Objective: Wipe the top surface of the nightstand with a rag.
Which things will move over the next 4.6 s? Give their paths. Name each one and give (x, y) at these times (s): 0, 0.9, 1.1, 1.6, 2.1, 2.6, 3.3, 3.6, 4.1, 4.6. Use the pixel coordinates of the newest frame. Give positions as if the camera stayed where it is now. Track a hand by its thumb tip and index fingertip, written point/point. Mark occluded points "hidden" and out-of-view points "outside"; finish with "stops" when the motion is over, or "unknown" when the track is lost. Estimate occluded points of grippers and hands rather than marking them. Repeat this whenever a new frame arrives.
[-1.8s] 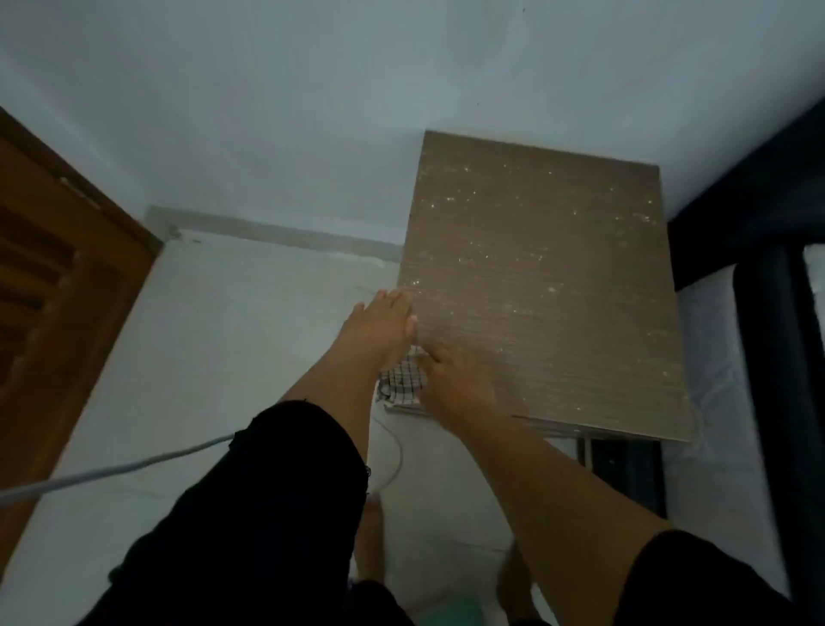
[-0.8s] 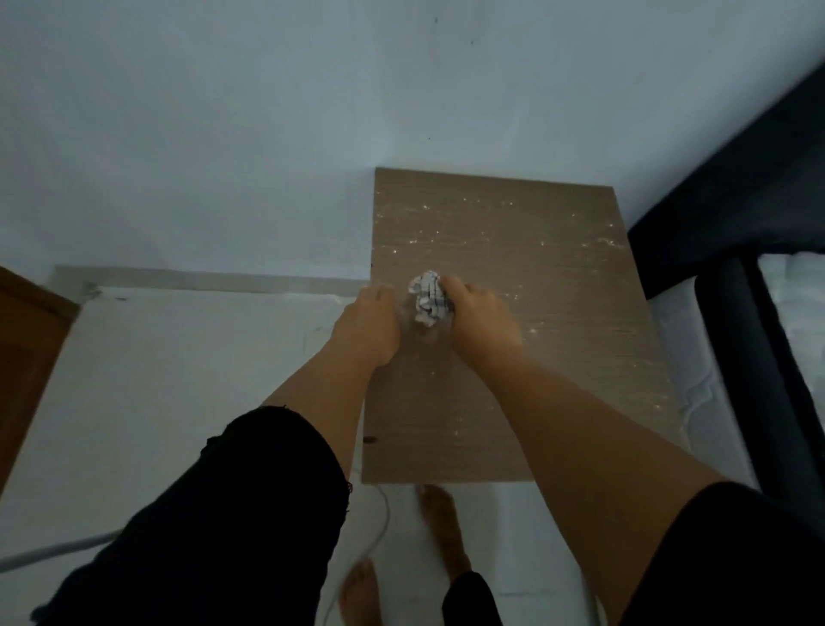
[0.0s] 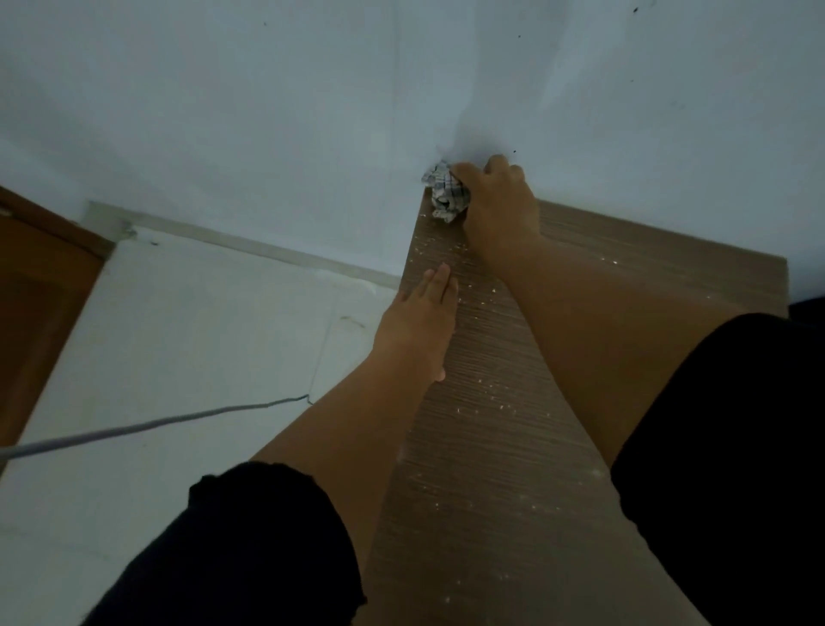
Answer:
checkered white and grey rag: (446, 192) (409, 296) (410, 372) (465, 332) (503, 214) (487, 250) (502, 430) (584, 314) (579, 233) (555, 314)
left hand: (436, 371)/(451, 267) (413, 416)/(391, 345) (398, 456)/(374, 365) (433, 465)/(415, 362) (441, 431)/(442, 328) (442, 429)/(441, 328) (477, 482)/(461, 373) (520, 446)/(524, 339) (517, 406)/(531, 315) (532, 428)/(515, 326)
right hand: (480, 195)/(461, 163) (428, 287)/(407, 257) (416, 362)/(397, 327) (479, 334)/(483, 306) (530, 220)/(521, 185) (509, 244)/(490, 212) (507, 425)/(500, 383) (608, 328)/(587, 285) (607, 237)/(592, 200) (576, 305)/(554, 275)

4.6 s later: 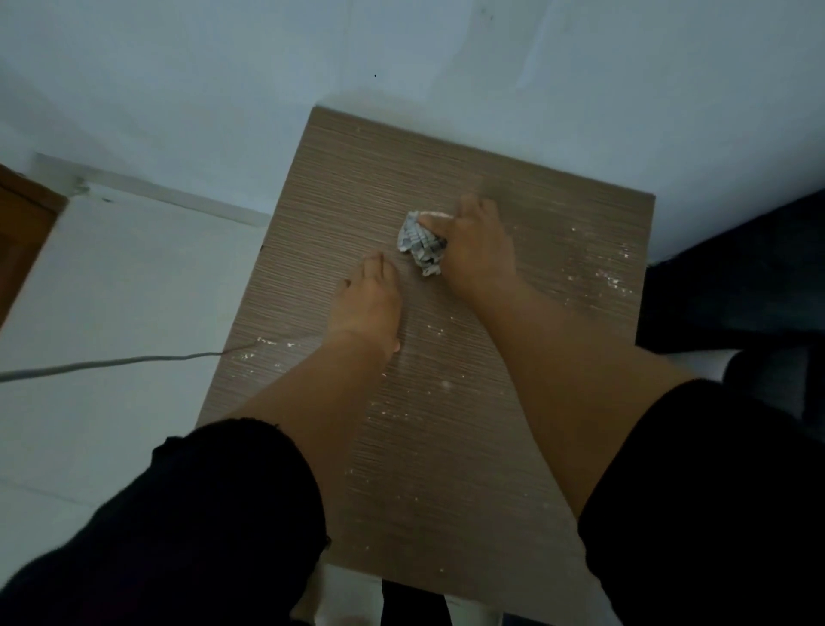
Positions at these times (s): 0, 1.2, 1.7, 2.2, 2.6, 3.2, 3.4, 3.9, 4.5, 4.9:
checkered white and grey rag: (423, 241) (524, 177) (485, 264) (479, 389) (569, 251) (564, 202) (546, 252) (527, 376) (616, 213) (605, 233)
left hand: (391, 346)/(380, 250) (437, 358)/(454, 247) (441, 356)/(446, 254) (444, 396)/(460, 292) (502, 374)/(519, 266) (498, 370)/(518, 262) (503, 370)/(513, 259) (485, 413)/(501, 289) (534, 392)/(563, 273) (532, 389)/(565, 271)
right hand: (439, 231)/(422, 204) (547, 184)/(536, 148) (499, 257)/(490, 231) (485, 367)/(474, 340) (588, 255)/(577, 221) (597, 202)/(595, 181) (554, 247)/(553, 225) (534, 371)/(525, 341) (646, 200)/(648, 194) (624, 210)/(631, 211)

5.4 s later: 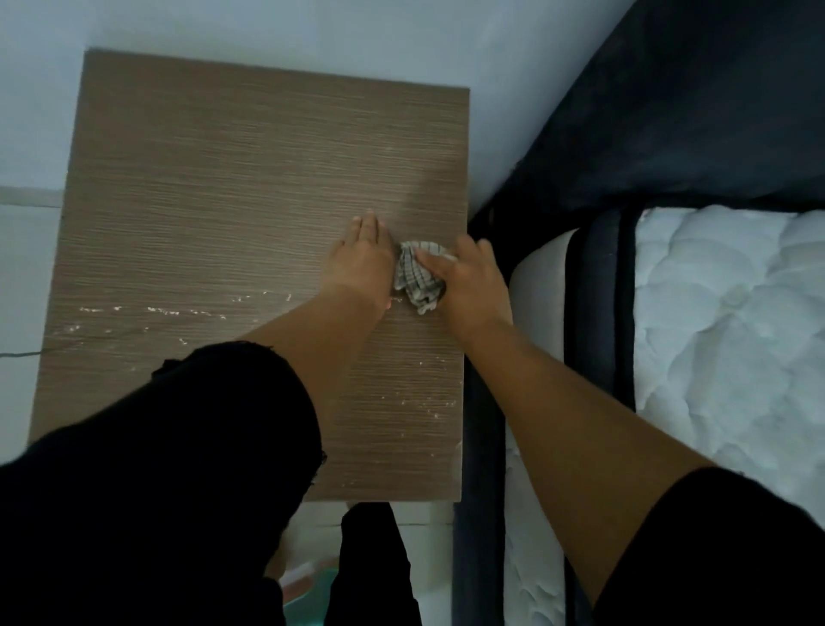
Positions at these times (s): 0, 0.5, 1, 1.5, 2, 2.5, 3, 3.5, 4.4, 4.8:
checkered white and grey rag: (421, 274) (360, 257) (171, 259) (61, 313) (41, 455) (85, 537) (121, 338) (131, 324) (181, 512) (231, 364)
left hand: (380, 296)/(376, 213) (270, 283)/(272, 238) (48, 290)/(44, 303) outside/(47, 335) outside/(20, 417) outside/(26, 451) (53, 421)/(71, 375) (60, 410)/(66, 351) (179, 462)/(179, 416) (185, 411)/(163, 318)
right hand: (424, 276)/(415, 244) (381, 276)/(360, 230) (187, 282)/(184, 227) (82, 305)/(53, 279) (57, 448)/(29, 427) (106, 541)/(79, 527) (127, 329)/(148, 301) (124, 320)/(153, 309) (199, 495)/(168, 486) (260, 331)/(228, 310)

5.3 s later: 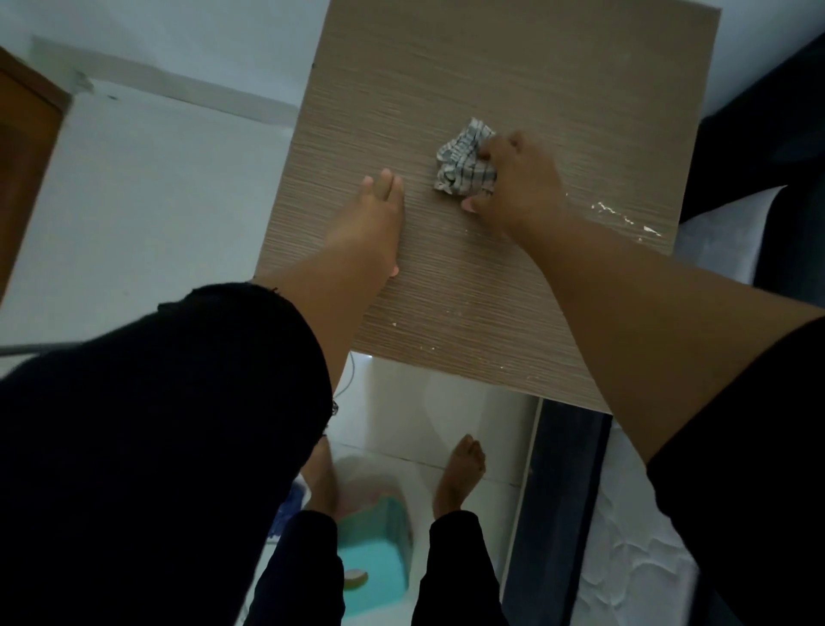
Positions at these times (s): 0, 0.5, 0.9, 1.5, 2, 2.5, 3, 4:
checkered white and grey rag: (467, 160) (420, 254) (397, 374) (526, 212) (530, 181) (461, 338) (486, 390) (575, 207)
left hand: (385, 268)/(390, 169) (379, 255)/(376, 184) (356, 267)/(370, 222) (446, 285)/(456, 200) (441, 286)/(461, 189) (428, 269)/(440, 214) (430, 308)/(443, 254) (505, 288)/(530, 203)
right hand: (466, 197)/(484, 142) (433, 249)/(415, 222) (419, 368)/(386, 353) (546, 204)/(538, 176) (553, 168)/(548, 158) (470, 345)/(453, 315) (513, 380)/(483, 359) (606, 206)/(588, 181)

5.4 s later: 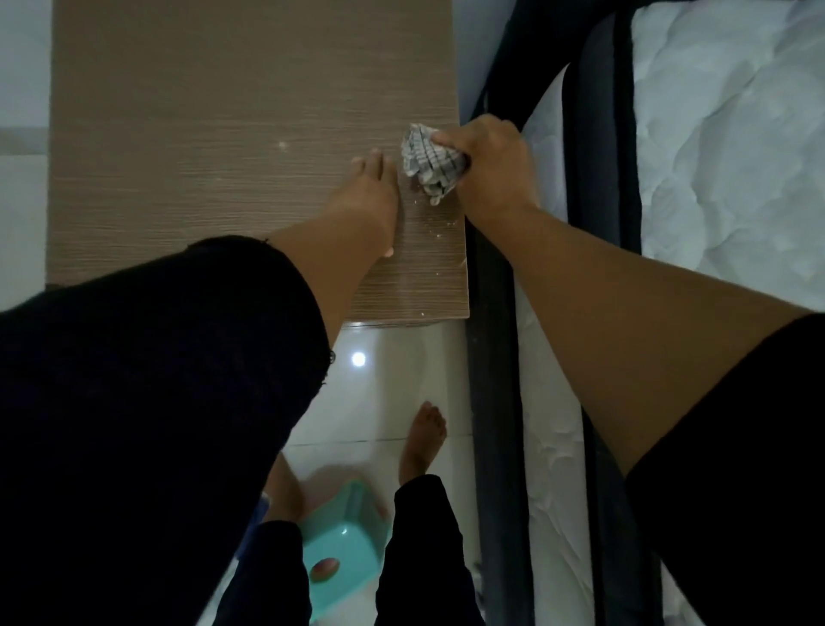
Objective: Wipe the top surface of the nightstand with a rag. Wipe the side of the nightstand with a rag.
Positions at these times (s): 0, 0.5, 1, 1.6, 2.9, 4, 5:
checkered white and grey rag: (432, 163) (422, 137) (431, 233) (433, 327) (492, 230) (467, 311) (167, 338)
left hand: (386, 249)/(382, 149) (381, 250)/(381, 149) (382, 246)/(360, 158) (387, 286)/(365, 197) (443, 232)/(450, 166) (402, 279)/(388, 236) (109, 320)/(63, 291)
right hand: (451, 157)/(438, 127) (435, 138)/(416, 101) (442, 229)/(422, 197) (449, 332)/(426, 304) (493, 245)/(486, 221) (474, 332)/(466, 309) (204, 353)/(177, 324)

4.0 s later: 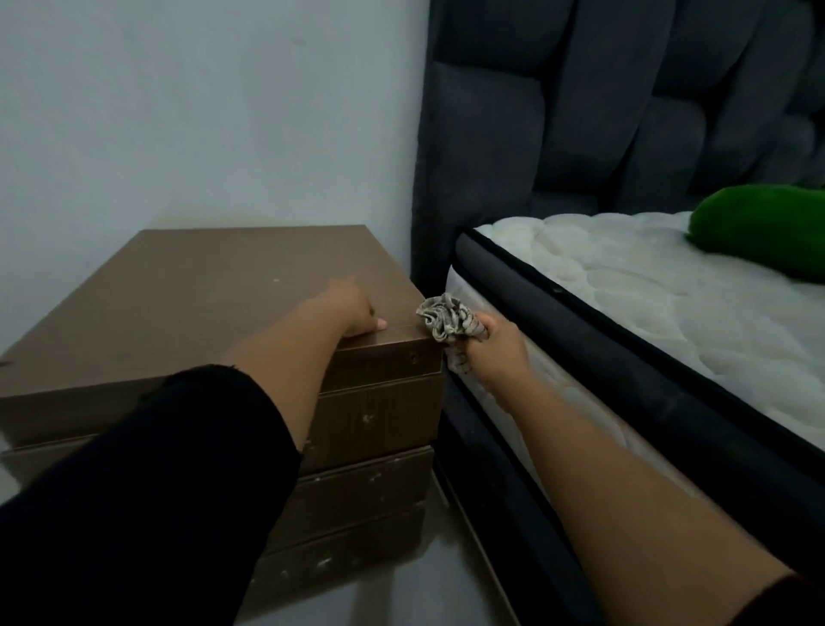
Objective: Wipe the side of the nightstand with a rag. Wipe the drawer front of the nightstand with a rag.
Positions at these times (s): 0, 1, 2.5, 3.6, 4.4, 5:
checkered white and grey rag: (450, 324) (131, 383) (13, 501) (406, 403) (318, 403) (99, 454)
left hand: (386, 317)/(366, 305) (65, 368)/(11, 367) outside/(4, 444) (255, 422)/(266, 402) (219, 423)/(219, 420) outside/(30, 492)
right hand: (464, 344)/(448, 327) (171, 399)/(153, 361) (37, 498)/(13, 445) (428, 388)/(423, 384) (342, 413)/(332, 383) (134, 448)/(105, 441)

